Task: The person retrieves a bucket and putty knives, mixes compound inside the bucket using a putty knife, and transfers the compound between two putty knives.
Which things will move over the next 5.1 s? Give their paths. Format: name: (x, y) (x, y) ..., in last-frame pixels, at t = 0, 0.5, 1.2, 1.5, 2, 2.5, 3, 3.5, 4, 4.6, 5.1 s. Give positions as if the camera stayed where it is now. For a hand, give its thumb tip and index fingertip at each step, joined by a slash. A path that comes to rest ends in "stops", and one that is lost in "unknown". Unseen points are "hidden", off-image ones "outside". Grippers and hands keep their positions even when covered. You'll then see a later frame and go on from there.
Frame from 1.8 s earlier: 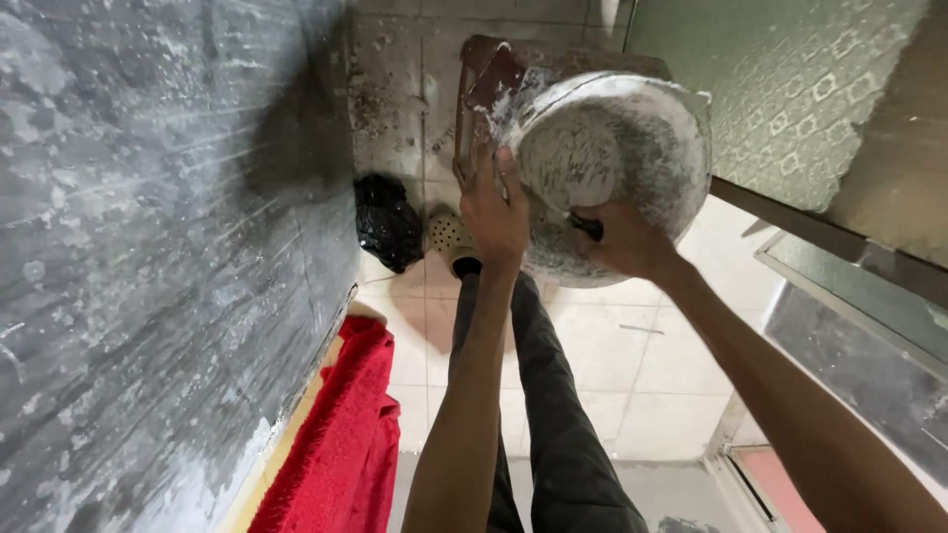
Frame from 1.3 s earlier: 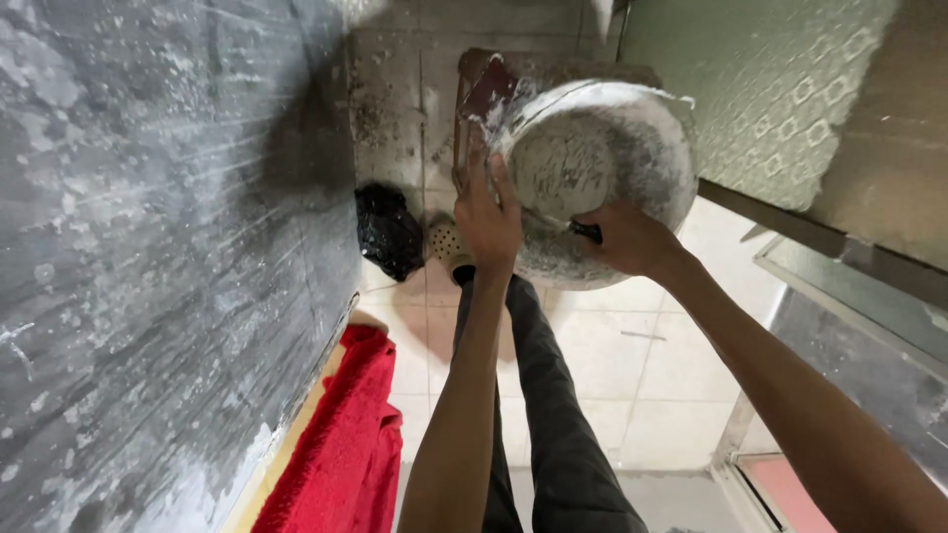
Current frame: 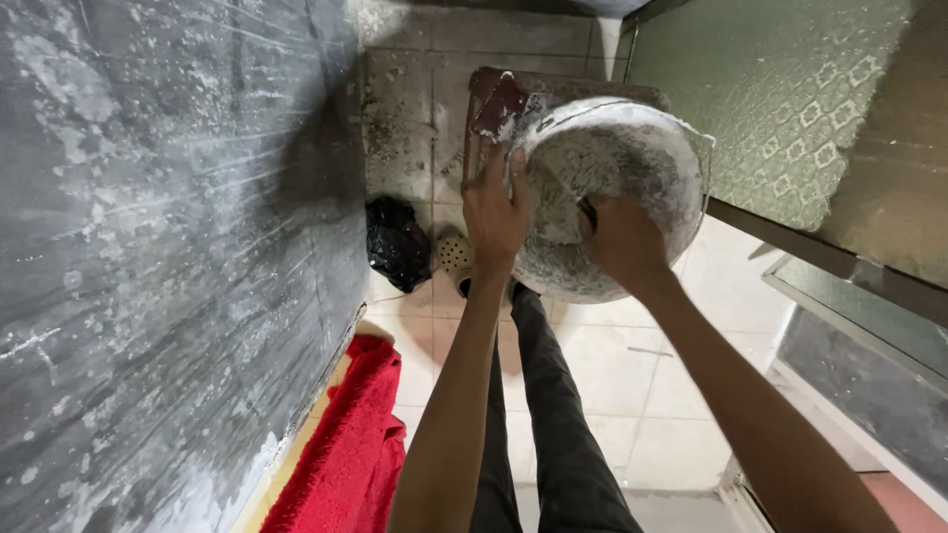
metal putty knife with black and yellow handle: (579, 201) (586, 187) (571, 196) (576, 224) (593, 238) (582, 240) (587, 228) (590, 222) (581, 231) (592, 249) (581, 225)
right hand: (584, 218)/(590, 218) (598, 229)/(599, 186) (597, 230)/(581, 199) (599, 236)/(585, 219) (612, 263)/(608, 240) (606, 250)/(599, 251) (605, 242)/(598, 238) (610, 237)/(605, 232) (603, 247)/(592, 234) (608, 266)/(612, 262) (593, 249)/(595, 235)

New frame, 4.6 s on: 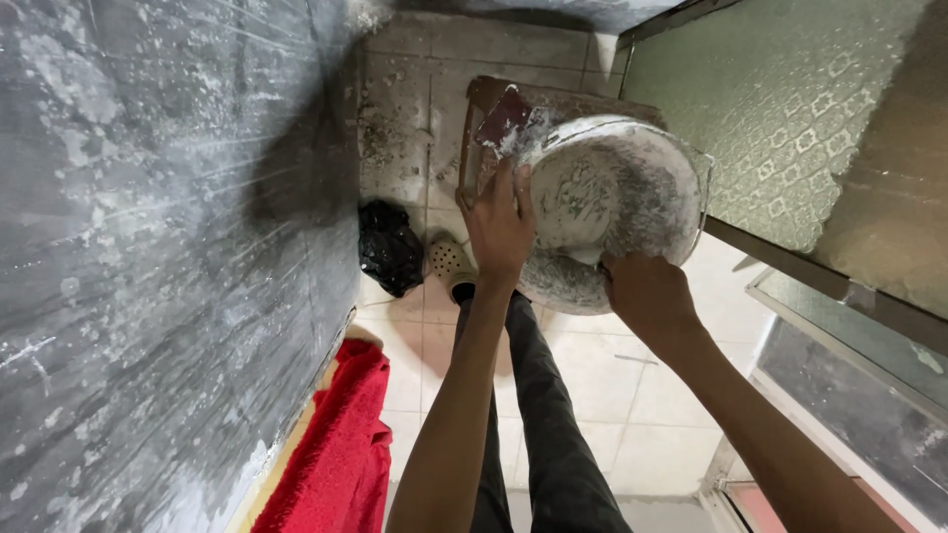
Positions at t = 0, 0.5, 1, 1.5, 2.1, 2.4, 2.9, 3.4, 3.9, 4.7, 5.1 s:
metal putty knife with black and yellow handle: (594, 261) (584, 237) (586, 264) (582, 246) (593, 211) (587, 239) (581, 234) (578, 221) (590, 220) (631, 224) (657, 231)
left hand: (523, 173)/(512, 158) (521, 171)/(510, 156) (523, 172)/(512, 156) (525, 168)/(514, 151) (525, 170)/(515, 152) (525, 170)/(515, 154) (520, 177)/(510, 158) (518, 172)/(509, 150) (524, 170)/(514, 152) (522, 208)/(499, 190) (516, 207)/(480, 178)
right hand: (611, 277)/(614, 273) (595, 261)/(597, 246) (611, 274)/(602, 270) (598, 260)/(595, 251) (611, 231)/(606, 217) (600, 261)/(598, 241) (601, 256)/(591, 235) (603, 247)/(590, 219) (605, 243)/(600, 222) (632, 244)/(642, 234) (662, 256)/(669, 242)

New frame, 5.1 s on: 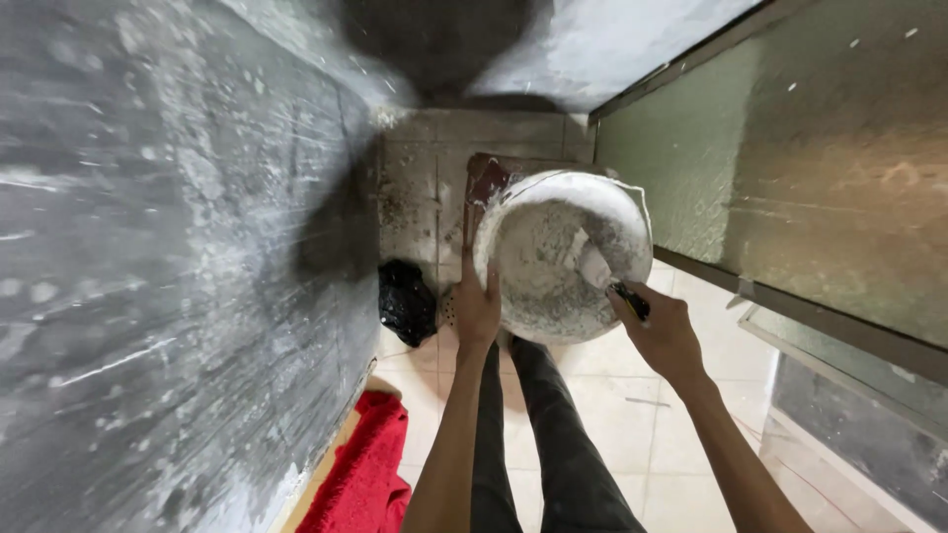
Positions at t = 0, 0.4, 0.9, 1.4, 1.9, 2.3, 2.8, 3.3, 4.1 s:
white plaster-stained bucket: (563, 256) (583, 271) (570, 227) (645, 85) stops
metal putty knife with black and yellow handle: (607, 278) (646, 266) (594, 259) (591, 260) (595, 247) (608, 272) (695, 214) hidden hidden
maroon plastic scraper: (490, 181) (490, 181) (490, 181) (490, 181) (488, 164) (429, 177) hidden hidden hidden
left hand: (494, 265)/(465, 244) (469, 266)/(449, 245) (493, 233)/(473, 209) (466, 224)/(467, 230) (489, 179)/(476, 166) (424, 207)/(416, 207) (515, 328)/(571, 275) unknown
right hand: (612, 298)/(620, 287) (660, 298)/(666, 281) (596, 275)/(607, 269) (595, 274)/(606, 277) (603, 266)/(605, 263) (620, 293)/(608, 294) (739, 285)/(682, 264) unknown

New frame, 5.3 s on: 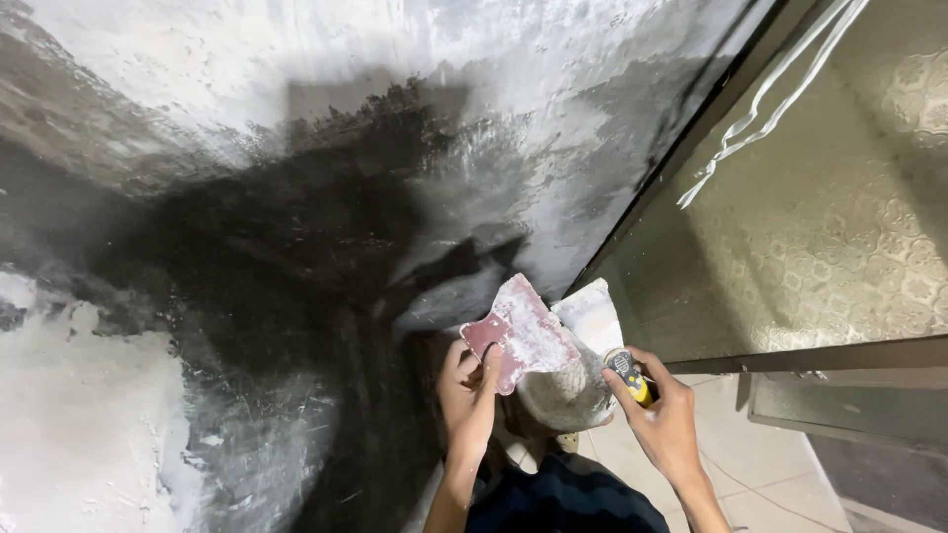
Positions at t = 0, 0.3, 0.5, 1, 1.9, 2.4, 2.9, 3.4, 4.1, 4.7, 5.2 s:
metal putty knife with black and yellow handle: (607, 345) (601, 346) (598, 348) (616, 343) (603, 390) (613, 333) (553, 348) (528, 361) (484, 333) (455, 331) (511, 292)
maroon plastic scraper: (518, 333) (514, 335) (511, 330) (534, 354) (537, 348) (511, 344) (494, 376) (479, 395) (410, 342) (408, 328) (395, 334)
left hand: (496, 351)/(494, 344) (493, 351)/(489, 341) (494, 355)/(488, 351) (511, 379)/(509, 377) (519, 372)/(508, 386) (504, 385)/(505, 378) (507, 427)/(501, 409) (462, 449)/(453, 420) (409, 370)/(406, 356) (421, 366)/(407, 342) (384, 357)/(374, 342)
right hand: (606, 374)/(622, 352) (600, 375)/(616, 353) (597, 375)/(609, 357) (627, 376)/(629, 355) (611, 412)/(615, 384) (593, 382)/(606, 367) (532, 402)/(549, 387) (507, 416)/(524, 396) (494, 372)/(492, 367) (459, 366)/(455, 362) (530, 333)/(494, 310)

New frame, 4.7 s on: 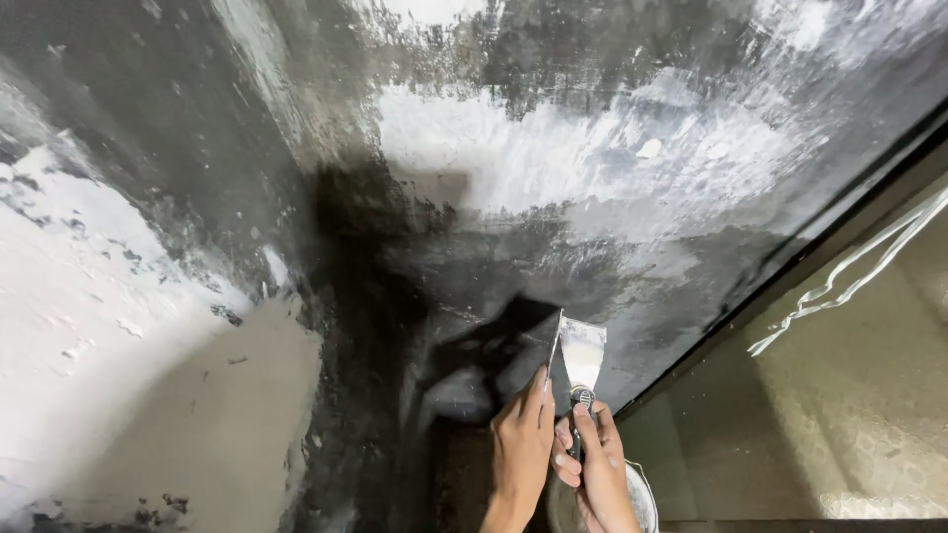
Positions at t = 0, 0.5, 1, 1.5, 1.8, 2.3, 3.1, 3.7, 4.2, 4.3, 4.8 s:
metal putty knife with black and yellow handle: (582, 378) (652, 359) (711, 272) (689, 148) (671, 153) (703, 146) (722, 137) (739, 133) (720, 124) (719, 134) (727, 146)
maroon plastic scraper: (551, 355) (539, 356) (530, 244) (531, 84) (517, 100) (521, 98) (540, 87) (559, 88) (562, 86) (561, 87) (556, 100)
left hand: (549, 395)/(543, 368) (520, 373)/(513, 357) (495, 254)/(494, 254) (485, 98)/(477, 95) (479, 121)/(468, 111) (483, 119)/(472, 108) (503, 109)/(490, 114) (525, 110)/(506, 112) (528, 108)/(513, 107) (526, 110)/(512, 109) (519, 123)/(507, 123)
right hand: (579, 409)/(571, 407) (663, 401)/(627, 371) (707, 318)/(675, 296) (686, 213)/(730, 155) (677, 211)/(714, 154) (693, 207)/(744, 155) (704, 192)/(759, 144) (714, 189)/(779, 142) (693, 184)/(754, 136) (695, 189)/(754, 144) (697, 203)/(759, 160)

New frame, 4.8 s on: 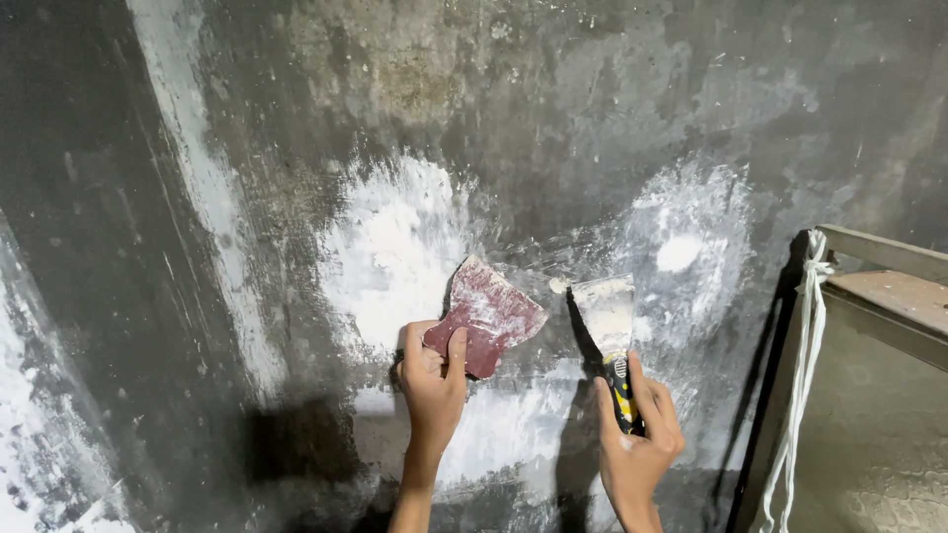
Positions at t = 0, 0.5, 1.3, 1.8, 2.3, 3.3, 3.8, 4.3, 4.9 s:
metal putty knife with black and yellow handle: (612, 342) (604, 341) (592, 339) (626, 424) (594, 502) outside outside outside (638, 381)
maroon plastic scraper: (486, 315) (483, 314) (480, 314) (504, 418) (508, 499) outside outside outside (481, 380)
left hand: (461, 333)/(451, 332) (460, 331)/(448, 329) (456, 332)/(445, 330) (463, 420)/(460, 417) (485, 502)/(471, 505) outside outside outside (456, 399)/(432, 389)
right hand: (603, 384)/(635, 351) (594, 383)/(627, 349) (589, 384)/(615, 349) (633, 466)/(636, 456) outside/(606, 531) outside outside outside (645, 437)/(635, 403)

